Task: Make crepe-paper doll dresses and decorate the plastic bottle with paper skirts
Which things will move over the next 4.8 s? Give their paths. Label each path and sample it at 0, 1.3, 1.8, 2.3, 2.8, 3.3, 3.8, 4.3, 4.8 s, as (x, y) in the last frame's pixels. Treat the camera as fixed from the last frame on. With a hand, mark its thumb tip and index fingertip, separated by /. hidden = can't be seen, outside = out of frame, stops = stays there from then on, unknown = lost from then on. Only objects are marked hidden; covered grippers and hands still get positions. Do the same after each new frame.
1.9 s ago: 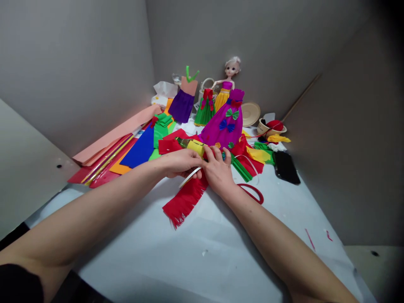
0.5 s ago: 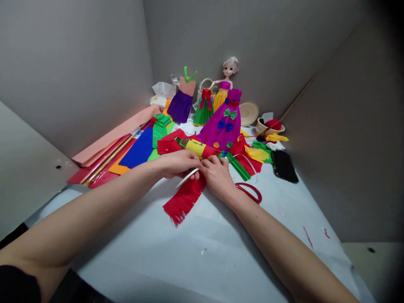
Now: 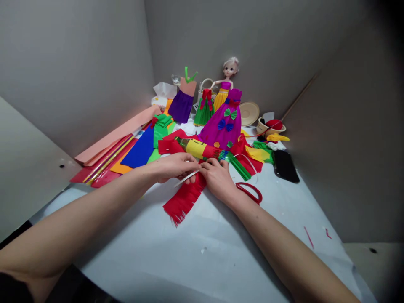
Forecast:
roll of white double-sided tape: (186, 178) (166, 207) (162, 210) (160, 212) (159, 213) (158, 214) (151, 217) (150, 220) (149, 221)
left hand: (202, 168)/(199, 172) (184, 194)/(185, 187) (179, 194)/(181, 189) (178, 198)/(180, 192) (176, 198)/(180, 193) (178, 198)/(179, 193) (173, 203)/(173, 195) (170, 207)/(172, 199) (170, 207)/(172, 199)
right hand: (202, 172)/(199, 172) (205, 179)/(197, 174) (204, 182)/(197, 176) (204, 183)/(196, 176) (200, 184)/(193, 177) (196, 192)/(190, 183) (192, 202)/(189, 182) (192, 197)/(189, 181) (187, 203)/(183, 190)

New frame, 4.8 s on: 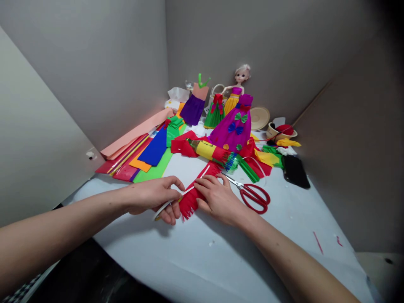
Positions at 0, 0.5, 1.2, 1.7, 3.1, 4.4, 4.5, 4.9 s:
roll of white double-sided tape: (164, 210) (155, 215) (158, 221) (155, 215) (151, 215) (151, 216) (151, 216) (148, 217)
left hand: (184, 198)/(185, 193) (181, 203)/(178, 197) (180, 207)/(180, 201) (178, 211)/(180, 201) (175, 213)/(173, 218) (172, 213)/(169, 213) stops
right hand: (198, 198)/(193, 187) (194, 204)/(193, 189) (194, 214)/(189, 190) (193, 216)/(186, 191) (185, 229)/(179, 207) (248, 195)/(246, 192) (252, 199)/(252, 196) (248, 203)/(254, 201)

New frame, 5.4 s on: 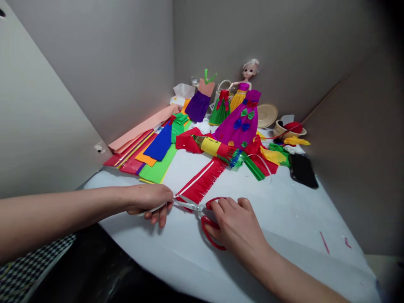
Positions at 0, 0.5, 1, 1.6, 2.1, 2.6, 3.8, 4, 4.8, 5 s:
roll of white double-sided tape: (153, 209) (152, 210) (152, 209) (146, 206) (165, 155) (177, 158) stops
red-handled scissors: (205, 215) (202, 214) (199, 212) (202, 211) (258, 198) (270, 198) (274, 200) stops
left hand: (173, 205)/(170, 209) (173, 205)/(170, 210) (173, 205)/(170, 211) (169, 202)/(165, 209) (179, 159)/(183, 149) (190, 160)/(190, 154) (208, 169)/(210, 168) stops
right hand: (209, 218)/(214, 213) (205, 216)/(211, 212) (208, 212)/(209, 214) (215, 210)/(214, 213) (259, 202)/(264, 199) (273, 198)/(280, 202) (220, 169)/(213, 167) (220, 169)/(212, 166) (217, 163)/(214, 164) (216, 165)/(213, 166)

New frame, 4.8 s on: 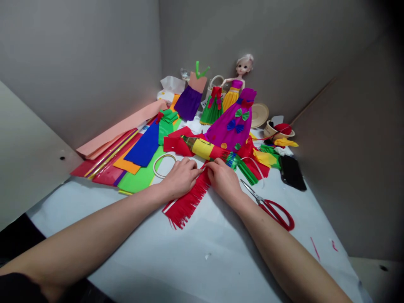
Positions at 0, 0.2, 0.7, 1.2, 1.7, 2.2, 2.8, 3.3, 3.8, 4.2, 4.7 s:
left hand: (196, 176)/(202, 172) (196, 176)/(202, 172) (197, 177)/(201, 173) (196, 177)/(202, 173) (198, 177)/(202, 173) (188, 187)/(190, 189) (168, 204)/(176, 205) (160, 214)/(169, 215) (159, 213)/(162, 222) (195, 169)/(201, 167) (201, 175)/(201, 175)

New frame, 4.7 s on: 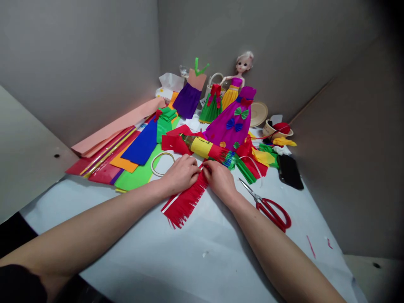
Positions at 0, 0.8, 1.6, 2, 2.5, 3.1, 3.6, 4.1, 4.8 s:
left hand: (200, 174)/(200, 174) (199, 174)/(198, 175) (200, 170)/(200, 171) (203, 165)/(205, 165) stops

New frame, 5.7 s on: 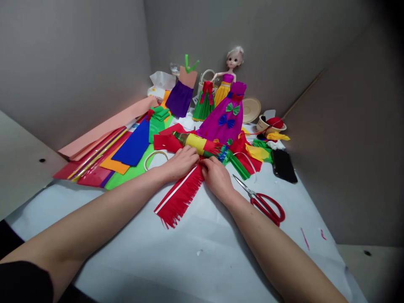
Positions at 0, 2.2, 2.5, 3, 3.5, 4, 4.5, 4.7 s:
thin white tape backing strip: (177, 188) hidden (206, 271) stops
left hand: (199, 163)/(197, 165) (168, 297)/outside (213, 279)/(205, 271) (170, 181)/(168, 185) (169, 193)/(164, 199) (174, 186)/(168, 191) (177, 187)/(160, 195) (172, 192)/(152, 204)
right hand: (204, 166)/(199, 165) (204, 166)/(200, 164) (204, 167)/(200, 164) (204, 167)/(200, 164) (204, 166)/(200, 165) (207, 166)/(200, 162) (204, 185)/(197, 180) (200, 189)/(194, 186)

